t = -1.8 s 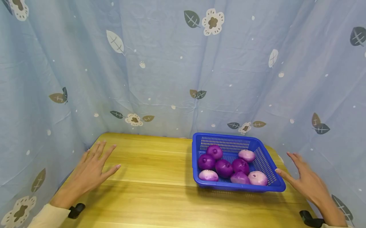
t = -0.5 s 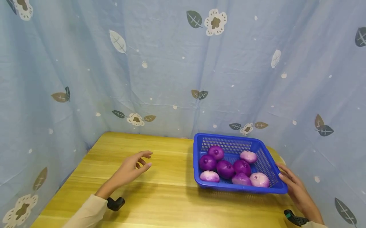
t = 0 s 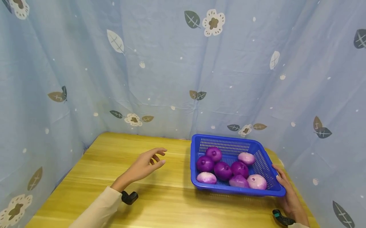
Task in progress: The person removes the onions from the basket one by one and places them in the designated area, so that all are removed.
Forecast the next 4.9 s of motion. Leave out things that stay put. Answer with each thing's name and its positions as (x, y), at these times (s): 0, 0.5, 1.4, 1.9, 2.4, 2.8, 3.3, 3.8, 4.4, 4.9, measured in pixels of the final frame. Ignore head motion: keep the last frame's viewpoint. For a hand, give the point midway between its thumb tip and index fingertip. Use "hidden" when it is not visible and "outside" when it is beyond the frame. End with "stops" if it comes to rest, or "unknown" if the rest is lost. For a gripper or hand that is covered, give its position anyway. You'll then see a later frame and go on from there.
purple onion: (213, 155) (213, 155) (213, 155) (213, 155) (216, 154) (218, 155) (218, 155) (219, 156) (219, 156) (222, 150)
left hand: (165, 156) (185, 151) (215, 152) (221, 147) (217, 154) (218, 156) (218, 156) (218, 157) (220, 157) (223, 151)

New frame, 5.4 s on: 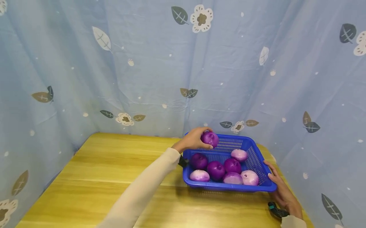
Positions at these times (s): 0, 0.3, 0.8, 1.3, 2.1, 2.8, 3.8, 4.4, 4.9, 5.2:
purple onion: (210, 139) (203, 137) (189, 135) (171, 134) (140, 136) (125, 140) (118, 143) stops
left hand: (211, 140) (205, 136) (190, 136) (172, 134) (141, 136) (124, 139) (118, 142) (117, 141) (118, 133) (130, 132)

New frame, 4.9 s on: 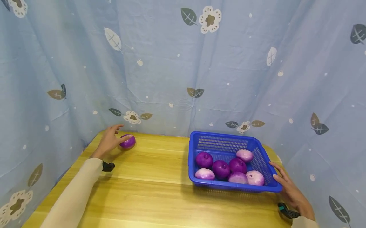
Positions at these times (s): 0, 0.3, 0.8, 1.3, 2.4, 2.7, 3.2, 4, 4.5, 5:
left hand: (125, 131) (138, 130) (169, 139) (198, 148) (225, 154) (229, 159) (228, 162) (225, 170) stops

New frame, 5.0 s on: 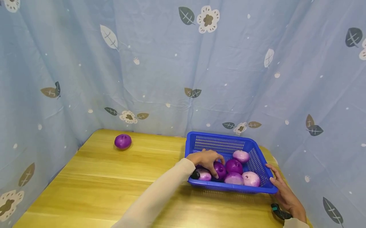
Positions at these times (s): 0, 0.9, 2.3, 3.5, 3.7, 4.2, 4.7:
dark purple onion: (218, 170) (222, 162) (172, 140) (143, 140) (143, 141) (142, 142) (141, 143)
left hand: (219, 172) (223, 164) (172, 140) (144, 139) (143, 140) (142, 142) (141, 142)

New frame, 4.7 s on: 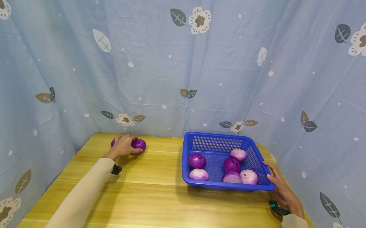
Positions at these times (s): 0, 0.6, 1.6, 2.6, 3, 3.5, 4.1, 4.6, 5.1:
left hand: (138, 144) (138, 142) (184, 133) (220, 139) (226, 143) (231, 157) (231, 167) stops

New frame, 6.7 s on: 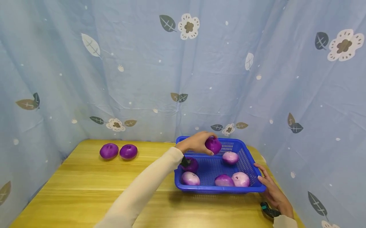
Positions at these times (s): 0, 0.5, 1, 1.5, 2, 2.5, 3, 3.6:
dark purple onion: (213, 146) (205, 140) (194, 137) (180, 138) (166, 137) (155, 142) (149, 147) (149, 151)
left hand: (214, 147) (206, 141) (194, 138) (181, 138) (167, 138) (155, 142) (150, 147) (149, 150)

